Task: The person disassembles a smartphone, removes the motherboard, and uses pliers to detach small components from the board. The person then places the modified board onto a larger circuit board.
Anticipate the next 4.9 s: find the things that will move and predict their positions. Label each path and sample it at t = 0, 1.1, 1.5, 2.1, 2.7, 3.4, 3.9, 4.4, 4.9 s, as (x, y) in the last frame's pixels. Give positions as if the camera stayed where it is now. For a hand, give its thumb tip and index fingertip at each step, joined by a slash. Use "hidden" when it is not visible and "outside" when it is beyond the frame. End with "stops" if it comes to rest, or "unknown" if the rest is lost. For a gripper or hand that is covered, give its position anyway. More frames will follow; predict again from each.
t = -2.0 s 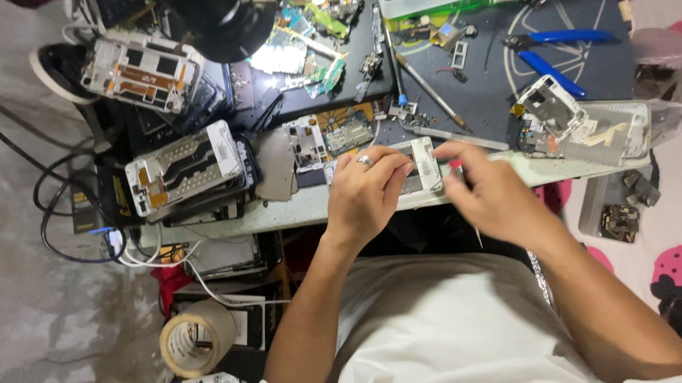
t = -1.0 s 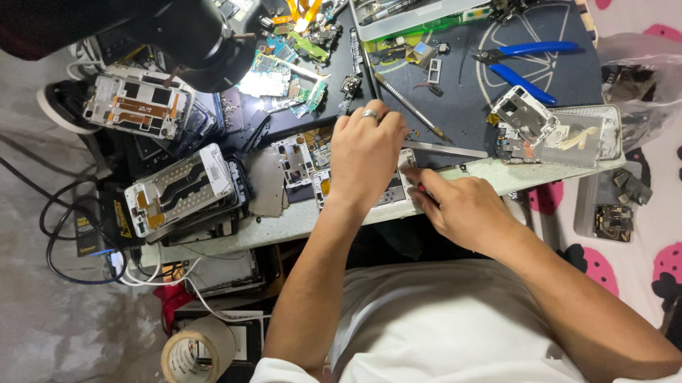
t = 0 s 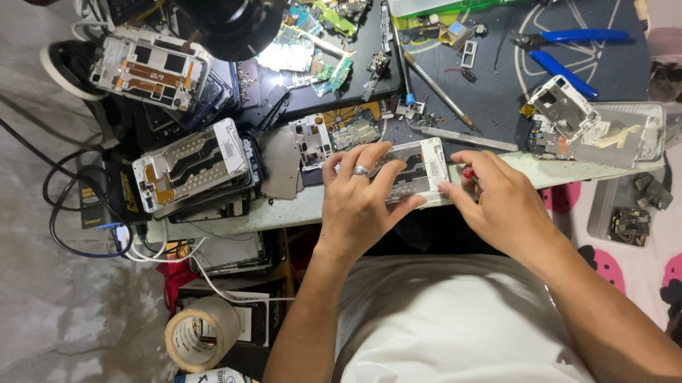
white smartphone chassis: (393, 176) (410, 182) (406, 176) (403, 174) stops
small white plastic speaker cover: (436, 165) (459, 165) (472, 166) (470, 162) (474, 151) (447, 60) stops
red-capped precision screwdriver: (470, 179) (481, 169) (504, 164) (508, 162) (512, 152) (479, 55) (471, 186) (464, 193) (464, 193)
left hand: (420, 200)/(399, 166) (436, 205)/(427, 161) (430, 204)/(415, 156) stops
right hand: (443, 189)/(454, 156) (466, 162)/(465, 156) (479, 159)/(471, 160) (479, 157)/(474, 157) (484, 147)/(479, 149) (466, 64)/(477, 63) (476, 185)/(450, 161) (470, 191)/(442, 160) (475, 193)/(440, 160)

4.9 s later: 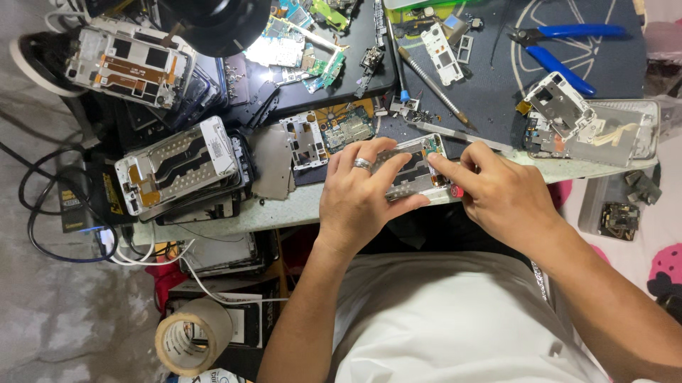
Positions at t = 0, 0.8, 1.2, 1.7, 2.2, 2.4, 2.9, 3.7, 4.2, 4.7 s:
red-capped precision screwdriver: (458, 193) (457, 196) (480, 192) (463, 208) (482, 195) (483, 194) (482, 193) (474, 203) (470, 208) (475, 199)
right hand: (469, 192)/(433, 159) (465, 191)/(444, 163) (461, 183)/(455, 165) (459, 200)/(446, 181) (450, 191)/(457, 169) (451, 191)/(461, 171) (452, 190)/(463, 174) (463, 195)/(447, 181) (464, 200)/(444, 184) (451, 197)/(447, 185)

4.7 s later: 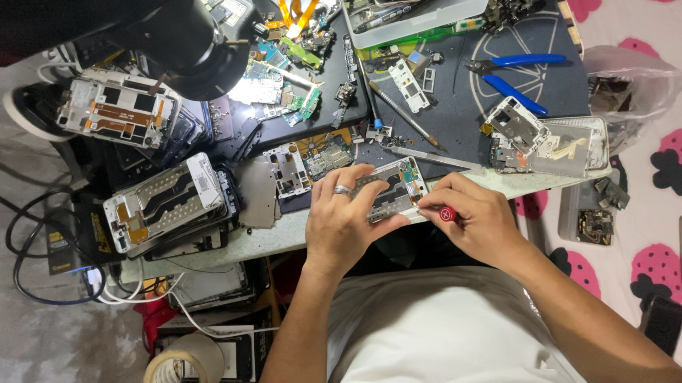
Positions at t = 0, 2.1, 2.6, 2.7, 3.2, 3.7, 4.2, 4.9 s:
red-capped precision screwdriver: (449, 214) (449, 211) (450, 212) (449, 213) (443, 214) (440, 219) (449, 210) (463, 196)
left hand: (402, 220)/(381, 187) (404, 219)/(383, 186) (403, 219)/(381, 187) (403, 219)/(381, 187) (402, 220)/(382, 189) (403, 219)/(381, 187) (384, 240)/(368, 189) (366, 228)/(334, 171)
right hand: (427, 213)/(422, 202) (424, 213)/(422, 203) (424, 212)/(422, 203) (425, 212)/(420, 203) (432, 213)/(421, 205) (423, 211)/(420, 198) (423, 207)/(425, 194) (425, 204)/(435, 165)

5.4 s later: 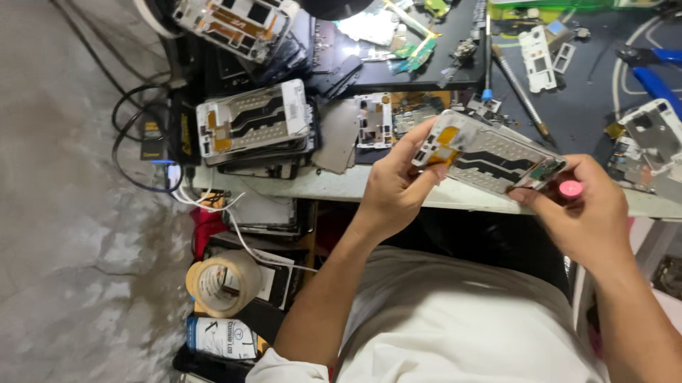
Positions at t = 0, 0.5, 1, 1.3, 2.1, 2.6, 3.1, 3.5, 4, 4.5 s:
white smartphone chassis: (488, 156) (427, 170) (226, 127) (241, 122) (252, 122) stops
red-capped precision screwdriver: (570, 189) (575, 192) (570, 194) (568, 194) (564, 196) (558, 183) (653, 34) (656, 38) (660, 44) (660, 44)
left hand: (441, 169)/(439, 123) (386, 165)/(377, 124) (192, 140)/(164, 120) (207, 138)/(182, 128) (246, 139)/(198, 124) (469, 163)/(473, 143) (468, 155)/(461, 140) (464, 152)/(456, 139) (523, 221)/(542, 166) (517, 217)/(529, 176)
right hand: (518, 195)/(540, 178) (525, 199)/(530, 171) (522, 198)/(528, 177) (518, 199)/(526, 177) (516, 199)/(524, 179) (541, 187)/(535, 156) (642, 39)/(637, 20) (602, 79)/(614, 58) (429, 286)/(435, 233) (429, 290)/(431, 222)

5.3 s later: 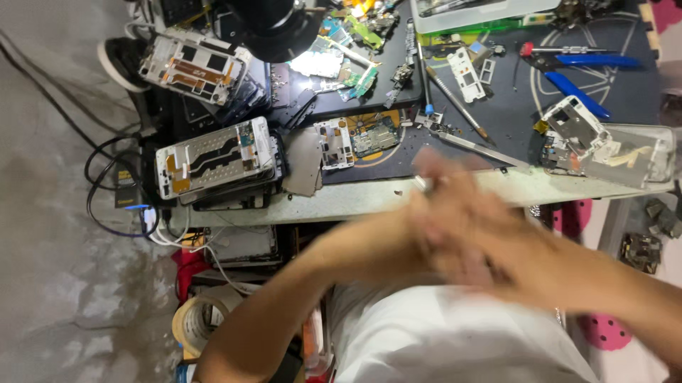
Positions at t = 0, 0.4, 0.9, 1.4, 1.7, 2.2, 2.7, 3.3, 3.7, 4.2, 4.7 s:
phone motherboard: (375, 136) (372, 131) (374, 132) (391, 130) (426, 146) (431, 144) (429, 140) (430, 135) (431, 136) (431, 138) (428, 148)
left hand: (469, 257)/(493, 198) (366, 155)/(358, 123) (373, 152)/(369, 119) (389, 141)/(388, 131) (422, 154)/(421, 134) (415, 152)/(418, 127) (417, 157)/(421, 134) (418, 157)/(421, 131) (419, 159)/(421, 134) (419, 158)/(424, 135) (419, 155)/(423, 140)
right hand: (424, 229)/(417, 177) (434, 210)/(437, 172) (434, 214)/(435, 181) (436, 184)/(439, 148) (443, 146)/(443, 125) (452, 148)/(455, 128) (433, 159)/(441, 144) (428, 158)/(430, 144) (427, 152)/(433, 146) (430, 153)/(437, 148) (442, 148)/(442, 133)

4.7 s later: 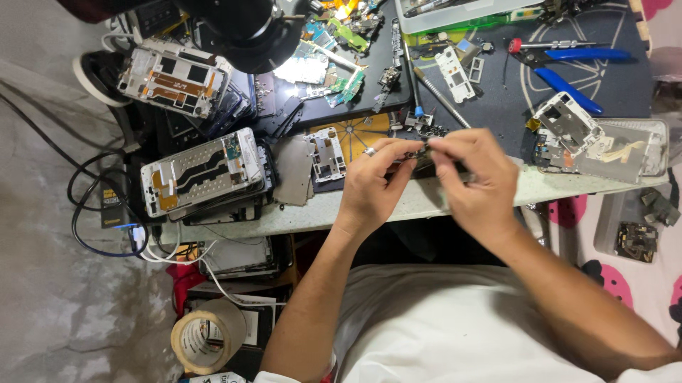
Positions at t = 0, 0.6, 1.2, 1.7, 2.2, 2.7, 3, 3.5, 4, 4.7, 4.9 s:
phone motherboard: (423, 154) (431, 151) (429, 152) (432, 150) (434, 159) (432, 161) (438, 159) (442, 156) (439, 158) (443, 163) (439, 165)
left hand: (415, 162)/(418, 146) (411, 155)/(419, 145) (417, 156)/(421, 145) (411, 154)/(417, 142) (406, 154)/(414, 141) (414, 164)/(416, 147) (413, 159)/(417, 151) (424, 173)/(420, 161) (419, 165)/(416, 152) (417, 164)/(411, 133) (416, 167)/(412, 134)
right hand: (437, 154)/(437, 139) (395, 37)/(396, 32) (326, 17)/(327, 8) (417, 140)/(418, 109) (428, 180)/(440, 143) (440, 172)/(436, 150) (450, 154)/(427, 154) (454, 152)/(434, 152) (450, 158)/(432, 151) (454, 154)/(431, 159) (452, 157)/(431, 163)

